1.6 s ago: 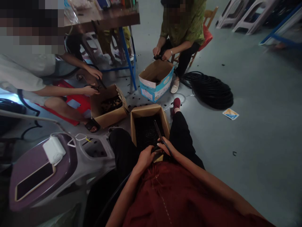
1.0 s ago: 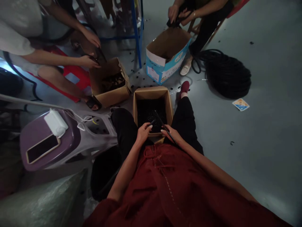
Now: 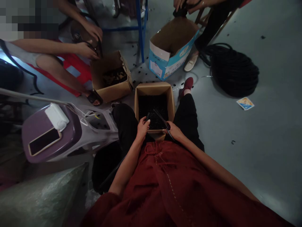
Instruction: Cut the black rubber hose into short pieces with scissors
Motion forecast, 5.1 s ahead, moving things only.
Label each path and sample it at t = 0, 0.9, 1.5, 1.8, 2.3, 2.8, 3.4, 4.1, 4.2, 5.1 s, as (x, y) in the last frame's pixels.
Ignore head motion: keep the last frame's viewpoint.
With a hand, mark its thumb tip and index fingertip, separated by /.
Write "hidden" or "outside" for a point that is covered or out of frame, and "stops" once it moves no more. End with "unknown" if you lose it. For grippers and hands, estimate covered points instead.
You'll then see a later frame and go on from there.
black-handled scissors: (166, 124) (149, 122) (151, 125) (150, 124) (149, 122) (144, 116) (154, 121) (142, 116) (144, 116) (144, 119)
black rubber hose: (148, 117) (155, 120) (157, 130) (157, 130) (159, 130) (163, 124) (162, 123) (164, 118) stops
left hand: (149, 120)/(147, 117) (149, 119)/(154, 121) (148, 118)/(155, 122) (148, 119)/(154, 121) (148, 116)/(154, 119) (148, 114)/(148, 109) (156, 128)/(157, 117) (141, 118)/(146, 114) (142, 119)/(148, 116) (146, 126)/(149, 120)
right hand: (163, 130)/(165, 123) (159, 120)/(158, 116) (155, 128)/(151, 125) (154, 124)/(149, 123) (159, 121)/(155, 121) (158, 123)/(157, 120) (157, 122)/(157, 121) (163, 113)/(158, 114) (162, 113)/(157, 116) (161, 115)/(158, 115)

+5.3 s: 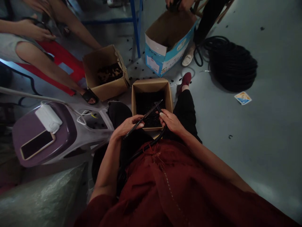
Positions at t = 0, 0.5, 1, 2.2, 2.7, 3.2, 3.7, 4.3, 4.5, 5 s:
black-handled scissors: (143, 119) (141, 118) (144, 118) (155, 119) (170, 114) (167, 115) (164, 121) (162, 123) (163, 125) (163, 127)
black rubber hose: (161, 115) (162, 116) (169, 112) (157, 129) (156, 127) (140, 111) (144, 117) (148, 116) (150, 118) (153, 119)
left hand: (144, 125)/(147, 119) (142, 125)/(145, 118) (147, 123)/(147, 117) (159, 123)/(159, 117) (154, 128)/(159, 126) (140, 116)/(142, 112) (142, 123)/(144, 118) (149, 118)/(151, 117) (150, 120)/(151, 116) (153, 121)/(155, 124)
right hand: (159, 114)/(156, 114) (160, 114)/(156, 114) (169, 107)/(166, 109) (155, 125)/(154, 118) (166, 116)/(166, 112) (164, 118)/(165, 115) (160, 127)/(161, 122) (160, 130)/(161, 123) stops

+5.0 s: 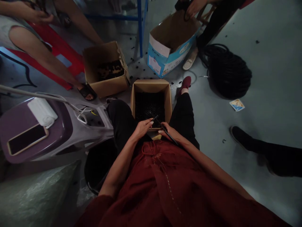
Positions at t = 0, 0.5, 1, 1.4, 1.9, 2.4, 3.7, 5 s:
black-handled scissors: (163, 128) (163, 128) (163, 128) (162, 127) (165, 116) (173, 111) (164, 127) (164, 128)
left hand: (153, 122)/(155, 124) (154, 122)/(155, 120) (153, 121)/(154, 119) (152, 121)/(153, 119) (153, 123)/(152, 115) (149, 135)/(151, 130) (149, 120)/(150, 115) (151, 122)/(154, 120)
right hand: (159, 132)/(160, 124) (161, 132)/(160, 126) (161, 131)/(160, 126) (162, 131)/(160, 127) (159, 120)/(161, 117) (165, 114)/(168, 109) (160, 131)/(161, 124) (161, 130)/(161, 127)

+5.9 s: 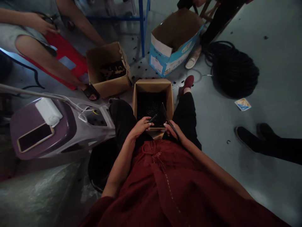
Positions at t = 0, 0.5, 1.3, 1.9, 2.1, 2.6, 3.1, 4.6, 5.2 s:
black-handled scissors: (168, 122) (172, 115) (172, 116) (165, 127) (165, 127) (165, 128) (165, 128) (164, 128) (167, 120)
black rubber hose: (152, 119) (158, 124) (155, 118) (151, 116) (151, 116) (153, 118) (153, 118) (153, 121) (155, 122)
left hand: (152, 124)/(152, 118) (157, 129)/(158, 125) (152, 122)/(154, 120) (149, 120)/(151, 117) (150, 120)/(151, 118) (152, 121)/(154, 121) (152, 122)/(153, 124) (152, 123)/(152, 127) (154, 126)/(156, 121)
right hand: (164, 124)/(165, 125) (164, 118)/(167, 114) (165, 118)/(167, 115) (162, 132)/(163, 126) (162, 132)/(163, 126) (162, 132)/(163, 126) (164, 132)/(163, 129) (163, 131)/(163, 129) (163, 124)/(164, 122)

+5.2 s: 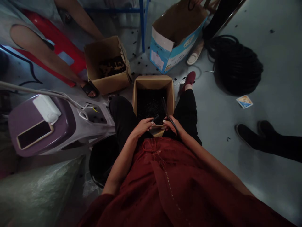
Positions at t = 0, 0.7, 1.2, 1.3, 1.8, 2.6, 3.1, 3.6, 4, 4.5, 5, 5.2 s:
black-handled scissors: (168, 117) (174, 112) (175, 111) (174, 111) (171, 122) (167, 126) (166, 126) (165, 126) stops
left hand: (154, 123)/(156, 119) (154, 128)/(157, 124) (157, 125)/(159, 121) (156, 124)/(159, 120) (150, 118)/(151, 115) (151, 119)/(152, 116) stops
right hand: (163, 121)/(165, 120) (166, 116)/(169, 111) (166, 114)/(169, 109) (166, 113)/(169, 109) (167, 127)/(168, 123) (163, 130)/(164, 125) (163, 128)/(163, 126) (165, 129)/(164, 127) (165, 129)/(163, 127) (161, 127)/(162, 125) stops

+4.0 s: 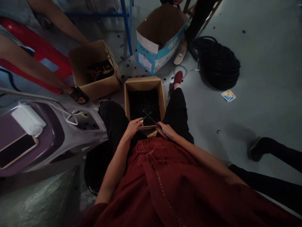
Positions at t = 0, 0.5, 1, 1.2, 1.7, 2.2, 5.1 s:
black-handled scissors: (157, 125) (157, 124) (157, 125) (156, 125) (159, 120) (161, 116) hidden
black rubber hose: (145, 118) (145, 118) (145, 119) (145, 119) (145, 118) (153, 126) hidden
left hand: (144, 121)/(145, 119) (144, 122)/(146, 123) (144, 122)/(146, 124) (144, 122)/(145, 123) (143, 122)/(145, 121) (152, 131)/(156, 126) unknown
right hand: (158, 129)/(156, 128) (153, 128)/(155, 125) (154, 128)/(155, 127) (154, 128)/(155, 127) (155, 123)/(156, 123) (155, 121)/(157, 117) unknown

